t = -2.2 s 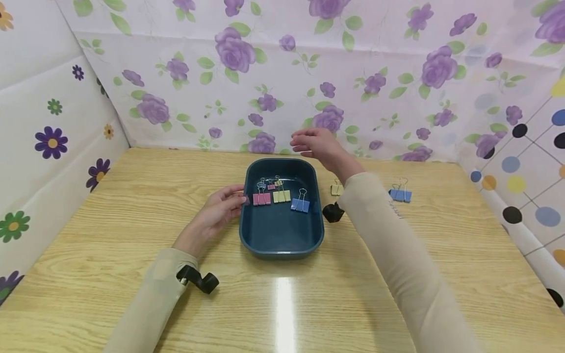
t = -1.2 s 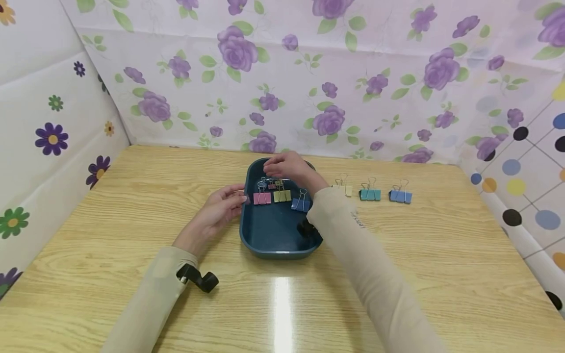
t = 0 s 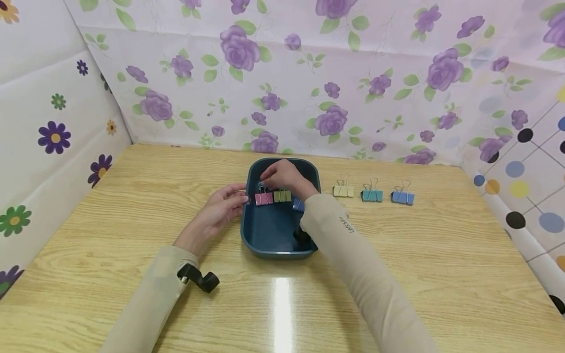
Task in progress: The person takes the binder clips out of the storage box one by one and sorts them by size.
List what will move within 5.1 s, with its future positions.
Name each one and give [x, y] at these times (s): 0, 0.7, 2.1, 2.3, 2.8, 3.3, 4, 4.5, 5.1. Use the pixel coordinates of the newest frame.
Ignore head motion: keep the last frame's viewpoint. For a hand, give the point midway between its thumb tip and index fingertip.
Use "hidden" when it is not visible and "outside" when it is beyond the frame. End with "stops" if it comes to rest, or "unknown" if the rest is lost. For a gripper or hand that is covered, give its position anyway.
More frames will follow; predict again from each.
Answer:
medium pink binder clip: [264, 197] [265, 195] [277, 182] [282, 178] [293, 182] [313, 184] [336, 198] [343, 210] [347, 216]
right hand: [259, 182] [259, 181] [271, 165] [276, 162] [288, 164] [308, 166] [332, 180] [339, 191] [343, 198]

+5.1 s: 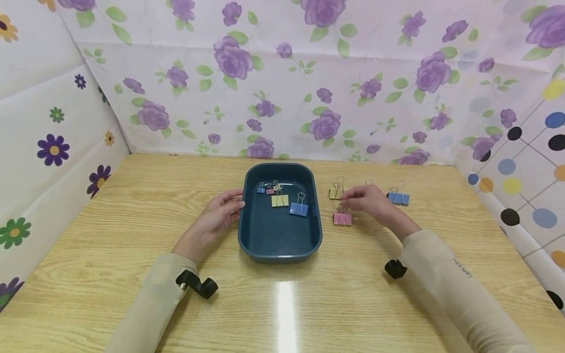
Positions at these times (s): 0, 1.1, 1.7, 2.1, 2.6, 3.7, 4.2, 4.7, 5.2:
right hand: [338, 200] [340, 201] [343, 188] [336, 169] [308, 154] [277, 164] [274, 175] [274, 186] [272, 186]

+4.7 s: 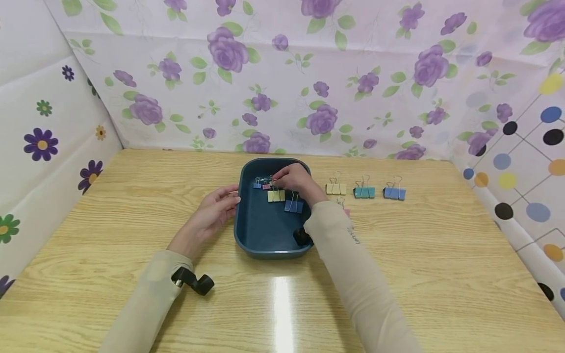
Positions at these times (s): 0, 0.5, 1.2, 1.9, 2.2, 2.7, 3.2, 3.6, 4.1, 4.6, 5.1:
medium yellow binder clip: [276, 195] [274, 195] [272, 188] [270, 175] [279, 172] [300, 174] [320, 178] [334, 183] [346, 188] [360, 200] [367, 210]
right hand: [270, 182] [268, 182] [268, 174] [265, 161] [271, 157] [293, 160] [312, 163] [326, 169] [340, 174] [354, 185] [362, 195]

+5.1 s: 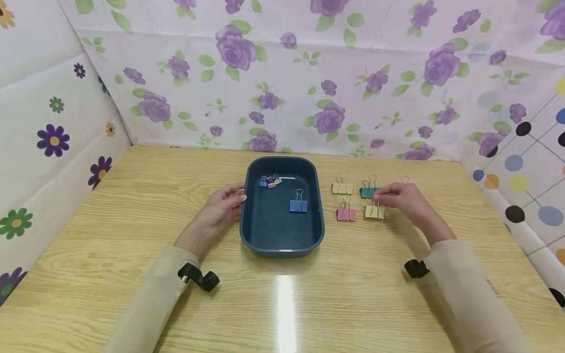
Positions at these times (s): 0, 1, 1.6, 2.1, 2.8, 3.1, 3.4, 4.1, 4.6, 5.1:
right hand: [368, 195] [372, 199] [378, 189] [356, 183] [308, 181] [298, 180] [297, 180] [294, 182] [291, 189] [292, 192]

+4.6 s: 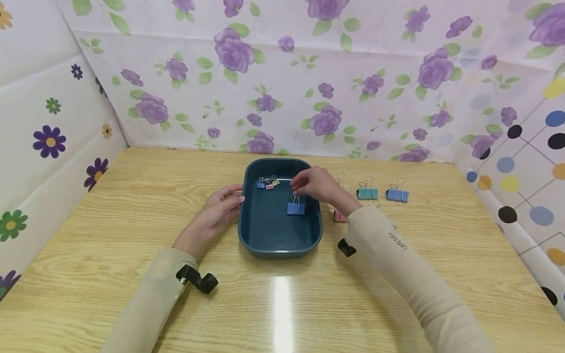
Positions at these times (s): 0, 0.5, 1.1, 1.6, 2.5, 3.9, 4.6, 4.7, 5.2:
medium blue binder clip: [296, 208] [295, 209] [297, 210] [292, 205] [306, 188] [361, 191] [385, 197] [387, 198] [401, 206]
right hand: [289, 190] [289, 193] [291, 198] [289, 192] [300, 175] [351, 174] [378, 181] [382, 182] [393, 190]

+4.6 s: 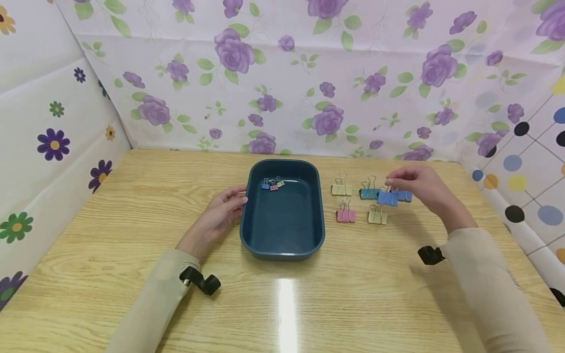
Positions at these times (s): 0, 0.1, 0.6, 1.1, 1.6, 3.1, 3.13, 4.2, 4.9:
medium blue binder clip: [388, 197] [390, 198] [404, 206] [407, 215] stops
right hand: [380, 180] [385, 181] [396, 189] [400, 197] [400, 200] [409, 168] [407, 166] [320, 129] [278, 150]

